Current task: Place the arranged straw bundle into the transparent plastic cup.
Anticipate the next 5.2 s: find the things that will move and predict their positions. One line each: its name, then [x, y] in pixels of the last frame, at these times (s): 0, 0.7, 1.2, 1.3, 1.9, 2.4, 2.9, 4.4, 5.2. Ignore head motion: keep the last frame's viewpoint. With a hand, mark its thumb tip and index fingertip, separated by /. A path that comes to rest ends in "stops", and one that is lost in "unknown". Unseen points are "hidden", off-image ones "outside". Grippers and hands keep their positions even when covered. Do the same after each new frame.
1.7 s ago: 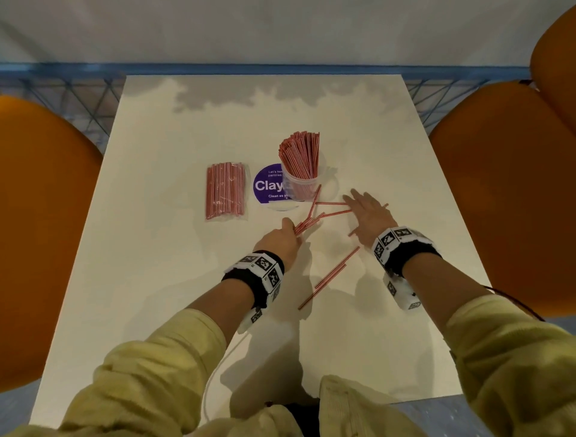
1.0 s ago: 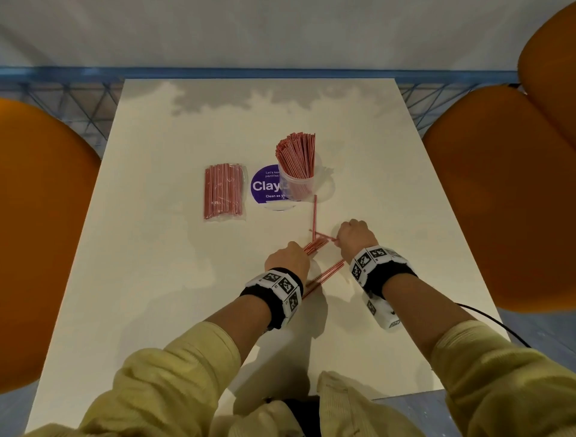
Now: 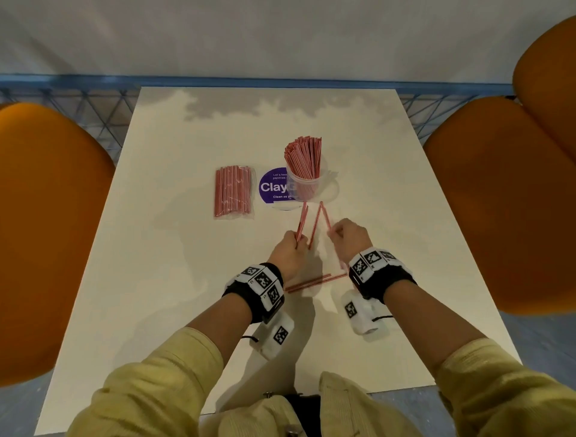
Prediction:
small bundle of red straws: [301, 225] [290, 226] [315, 256] [315, 258] [316, 266] [296, 253] [285, 230] [276, 226] [261, 207]
single red straw: [316, 223] [318, 222] [315, 234] [316, 235] [311, 244] [322, 230] hidden hidden hidden
left hand: [305, 237]/[303, 244] [291, 240]/[295, 236] [313, 283]/[306, 273] [309, 283]/[304, 276] [296, 280]/[297, 273] [283, 264]/[282, 260] [287, 233]/[285, 246] [284, 226]/[281, 240] [277, 209]/[289, 215]
right hand: [331, 229]/[334, 231] [309, 244]/[313, 238] [336, 248]/[334, 237] [333, 251]/[333, 237] [326, 256]/[331, 244] [335, 241]/[339, 242] [297, 253]/[298, 257] [286, 248]/[280, 253] [272, 233]/[267, 237]

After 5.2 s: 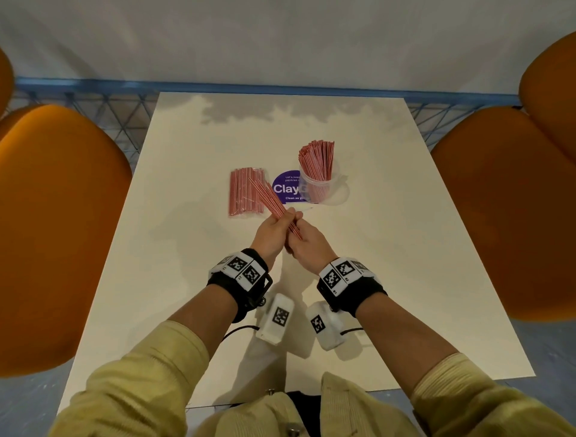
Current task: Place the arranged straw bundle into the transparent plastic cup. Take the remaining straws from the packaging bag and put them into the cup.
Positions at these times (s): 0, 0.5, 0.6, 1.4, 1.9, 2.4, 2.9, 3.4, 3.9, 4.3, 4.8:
small bundle of red straws: [276, 205] [291, 208] [294, 207] [313, 160] [316, 161] hidden hidden hidden hidden hidden hidden
thick bundle of red straws: [244, 191] [244, 191] [244, 191] [244, 191] [244, 191] [244, 191] [244, 191] [252, 195] [258, 189] [258, 190] [238, 187]
clear plastic packaging bag: [245, 193] [245, 193] [245, 193] [245, 193] [245, 193] [245, 193] [245, 193] [254, 195] [260, 188] stops
left hand: [292, 208]/[303, 214] [275, 169]/[289, 176] [285, 175]/[291, 176] [299, 126]/[297, 125] [312, 130]/[312, 125] [300, 133]/[295, 112] [244, 198]/[229, 198] [264, 205]/[260, 216] [256, 200]/[262, 193] [234, 188]/[243, 184] [206, 176]/[218, 183]
right hand: [287, 231]/[282, 234] [288, 222]/[288, 229] [291, 220]/[291, 226] [317, 157]/[312, 171] [328, 173]/[337, 154] [329, 166]/[333, 150] [262, 201]/[265, 187] [267, 213]/[260, 205] [270, 183]/[270, 190] [285, 181]/[300, 181] [320, 199]/[318, 197]

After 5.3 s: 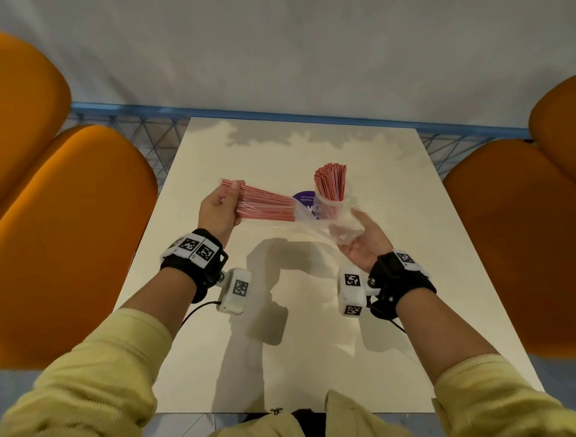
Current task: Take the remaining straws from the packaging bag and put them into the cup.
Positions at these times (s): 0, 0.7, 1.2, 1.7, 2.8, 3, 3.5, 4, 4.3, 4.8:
thick bundle of red straws: [259, 203] [264, 185] [292, 197] [306, 214] [314, 216] [317, 206] [321, 207] [315, 207] [311, 213] [303, 216]
clear plastic packaging bag: [288, 211] [286, 198] [298, 191] [310, 185] [306, 163] [297, 153] [294, 158] [275, 151] [256, 176] [257, 185]
left hand: [234, 181]/[247, 185] [228, 138]/[251, 147] [264, 119]/[280, 127] [302, 106]/[310, 116] [299, 102]/[303, 110] [306, 123]/[273, 110] [306, 172]/[304, 169] [308, 150]/[299, 155] [292, 157]/[291, 174] [296, 170]/[299, 186]
right hand: [352, 210]/[338, 220] [341, 222]/[326, 224] [340, 230]/[332, 220] [333, 226]/[327, 219] [332, 217]/[320, 221] [336, 211]/[326, 215] [335, 209]/[325, 211] [331, 204]/[319, 207] [320, 202]/[306, 206] [281, 226]/[288, 230]

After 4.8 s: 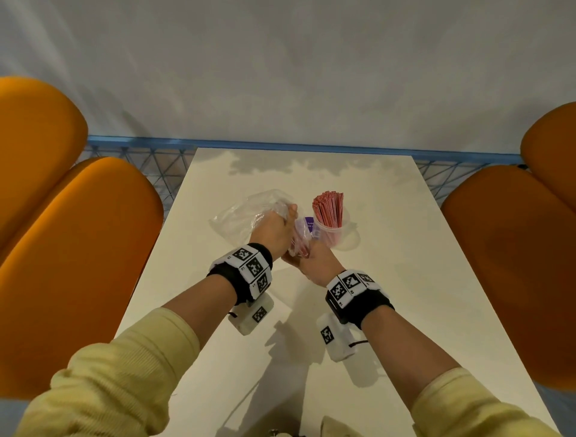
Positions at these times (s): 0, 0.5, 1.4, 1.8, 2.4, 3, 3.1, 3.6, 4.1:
thick bundle of red straws: [300, 244] [354, 254] [321, 249] [319, 227] [332, 207] hidden hidden hidden hidden
clear plastic packaging bag: [256, 214] [290, 230] [300, 327] stops
left hand: [293, 201]/[296, 215] [293, 205]/[298, 204] [301, 226]/[294, 239] [315, 197]/[313, 206] [331, 178]/[325, 184] [334, 201]/[328, 180] [338, 199]/[335, 178] [329, 185]/[323, 169] [280, 248]/[261, 232]
right hand: [280, 254]/[287, 257] [339, 265]/[340, 267] [312, 267]/[320, 269] [310, 243]/[311, 238] [340, 222]/[350, 207] [338, 223]/[349, 208] [339, 224]/[349, 208] [342, 221]/[354, 206] [357, 276]/[352, 273]

